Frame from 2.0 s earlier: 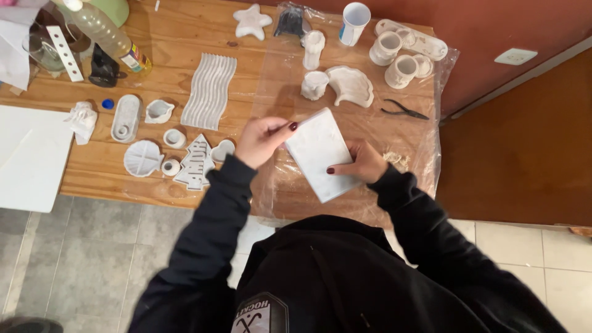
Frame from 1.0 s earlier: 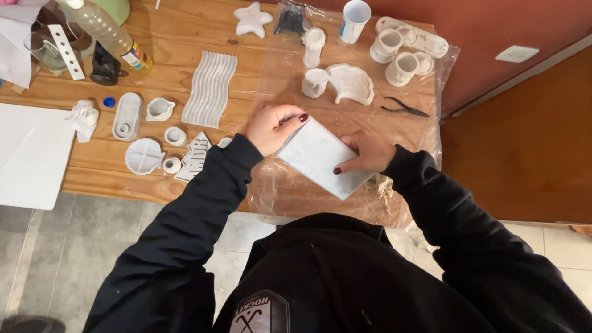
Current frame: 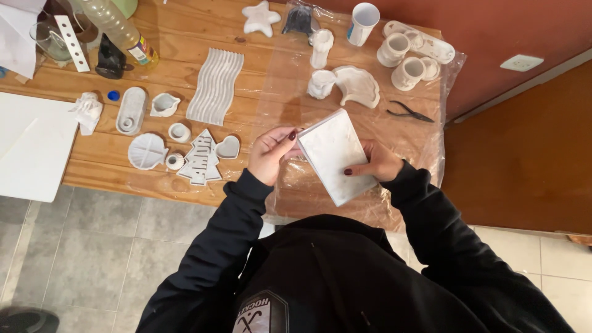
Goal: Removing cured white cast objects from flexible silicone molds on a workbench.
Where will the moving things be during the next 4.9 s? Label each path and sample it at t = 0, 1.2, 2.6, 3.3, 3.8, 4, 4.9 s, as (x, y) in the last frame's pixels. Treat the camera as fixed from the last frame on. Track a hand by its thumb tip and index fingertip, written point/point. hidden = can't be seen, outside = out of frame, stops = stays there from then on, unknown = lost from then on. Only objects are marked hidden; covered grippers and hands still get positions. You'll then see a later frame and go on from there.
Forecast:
translucent rectangular silicone mold: (336, 157) (331, 168) (309, 147) (297, 170) (294, 169) (290, 167) (299, 156)
white rectangular cast tray: (337, 157) (331, 168) (307, 148) hidden hidden hidden (297, 158)
left hand: (292, 137)/(299, 132) (317, 141)/(332, 128) (309, 161)/(302, 136) (279, 180)/(295, 155) (275, 176)/(291, 152) (271, 173)/(290, 151) (296, 168)/(290, 137)
right hand: (348, 174)/(339, 157) (348, 184)/(338, 171) (315, 178)/(318, 144) (297, 154)/(303, 150) (295, 154)/(300, 148) (299, 177)/(304, 168) (310, 184)/(320, 166)

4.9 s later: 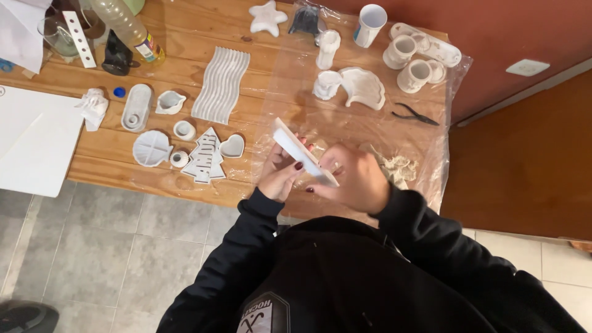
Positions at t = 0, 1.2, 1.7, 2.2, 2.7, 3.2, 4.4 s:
translucent rectangular silicone mold: (304, 154) (298, 170) (289, 169) (291, 167) (299, 166) stops
left hand: (300, 166)/(295, 135) (287, 193)/(290, 126) (273, 188)/(288, 152) (280, 188)/(285, 137) (290, 196)/(296, 136) (295, 192)/(299, 143) (292, 192)/(294, 145)
right hand: (315, 182)/(325, 164) (321, 150)/(318, 143) (299, 148)/(298, 143) (301, 145)/(304, 139) (317, 143)/(317, 134) (321, 161)/(321, 157) (334, 162)/(326, 155)

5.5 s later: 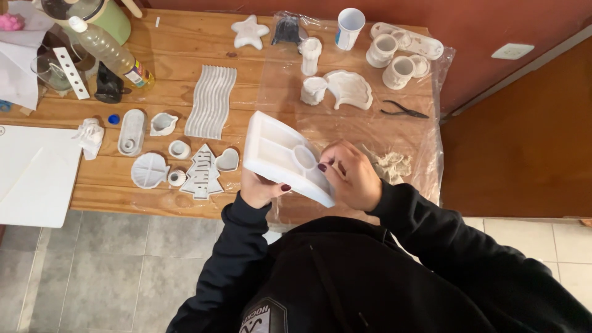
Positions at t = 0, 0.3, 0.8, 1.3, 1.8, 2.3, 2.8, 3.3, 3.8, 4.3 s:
translucent rectangular silicone mold: (290, 159) (285, 156) (286, 151) (281, 141) (284, 143) (283, 142) (286, 144) (276, 149) (288, 160) (285, 158)
white rectangular cast tray: hidden hidden hidden (278, 144) (281, 147) (280, 148) (277, 151) (271, 157) (283, 166) (280, 164)
left hand: (289, 184)/(281, 147) (282, 179)/(270, 138) (283, 170)/(265, 135) (292, 151)/(261, 133) (287, 148)/(262, 135) (276, 142)/(265, 140) (270, 148)/(267, 137) (263, 158)/(261, 138) (278, 176)/(275, 139) (277, 173)/(273, 136)
right hand: (323, 169)/(324, 164) (328, 175)/(325, 170) (330, 166)/(329, 162) (316, 169)/(313, 157) (327, 166)/(312, 152) (326, 172)/(323, 160) (334, 170)/(329, 158) (325, 183)/(325, 151) (318, 168)/(311, 161) (314, 170)/(313, 164)

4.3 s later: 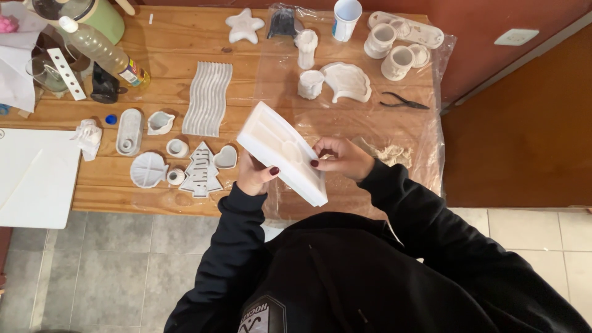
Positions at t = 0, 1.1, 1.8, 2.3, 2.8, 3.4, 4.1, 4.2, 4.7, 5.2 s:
translucent rectangular silicone mold: (284, 153) (290, 144) (375, 116) (391, 163) (392, 157) stops
white rectangular cast tray: (279, 159) (283, 154) (279, 154) (280, 150) (288, 140) (294, 131) (299, 129) (297, 130) (305, 129) (334, 151)
left hand: (277, 168)/(272, 130) (281, 160)/(274, 125) (273, 165)/(274, 121) (268, 162)/(277, 117) (295, 176)/(274, 101) (249, 147)/(258, 124) (272, 146)/(267, 126) (279, 145)/(269, 128) (282, 148)/(281, 135) (315, 171)/(318, 158)
right hand: (315, 164)/(313, 158) (324, 148)/(322, 134) (374, 121)/(371, 100) (396, 157)/(396, 156) (343, 174)/(317, 163) (354, 139)/(344, 123) (353, 131)/(344, 125) (352, 134)/(342, 128) (351, 130)/(343, 124) (365, 127)/(346, 127)

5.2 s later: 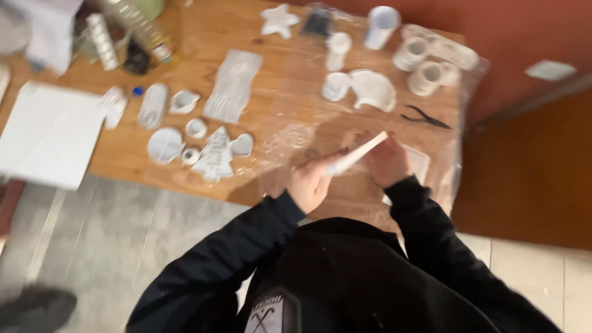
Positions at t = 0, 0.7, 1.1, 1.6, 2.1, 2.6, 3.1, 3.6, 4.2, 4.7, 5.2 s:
translucent rectangular silicone mold: (413, 170) (413, 170) (413, 170) (413, 170) (413, 170) (413, 170) (413, 170) (405, 192) (364, 152) (346, 166) (334, 168)
white rectangular cast tray: (355, 154) (287, 197) (262, 180) (217, 68) (220, 66) (212, 63) (206, 64) stops
left hand: (337, 170)/(342, 158) (273, 194)/(276, 192) (240, 196)/(248, 187) (198, 191)/(209, 184) (189, 192)/(198, 186) (191, 187)/(199, 182) (252, 148)/(272, 124) (318, 189)/(320, 175) (315, 133)/(358, 143) (319, 165)/(324, 153) (307, 150)/(308, 149)
right hand: (389, 135)/(370, 133) (307, 213)/(286, 175) (282, 200)/(262, 160) (238, 82)/(216, 48) (220, 62)/(209, 65) (214, 53)/(204, 48) (301, 141)/(282, 140) (422, 196)/(427, 195) (373, 173)/(371, 166) (378, 158)/(369, 152) (370, 156)/(368, 157)

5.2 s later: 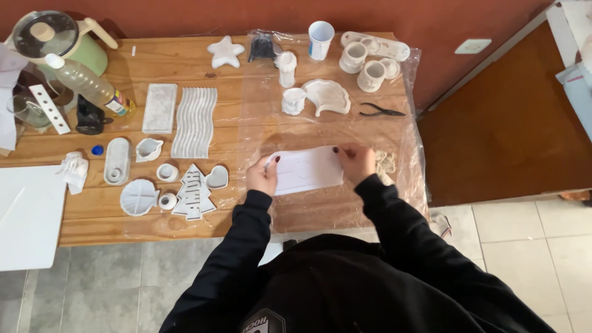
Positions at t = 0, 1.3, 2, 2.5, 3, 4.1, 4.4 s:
translucent rectangular silicone mold: (306, 170) (434, 202) (483, 236) (573, 179) outside outside outside
left hand: (277, 160)/(278, 158) (351, 195)/(373, 174) (414, 222)/(413, 210) (491, 170)/(489, 159) (536, 150)/(531, 140) (557, 109)/(555, 99) (553, 105)/(553, 90)
right hand: (336, 150)/(335, 152) (416, 206)/(423, 182) outside outside outside outside outside

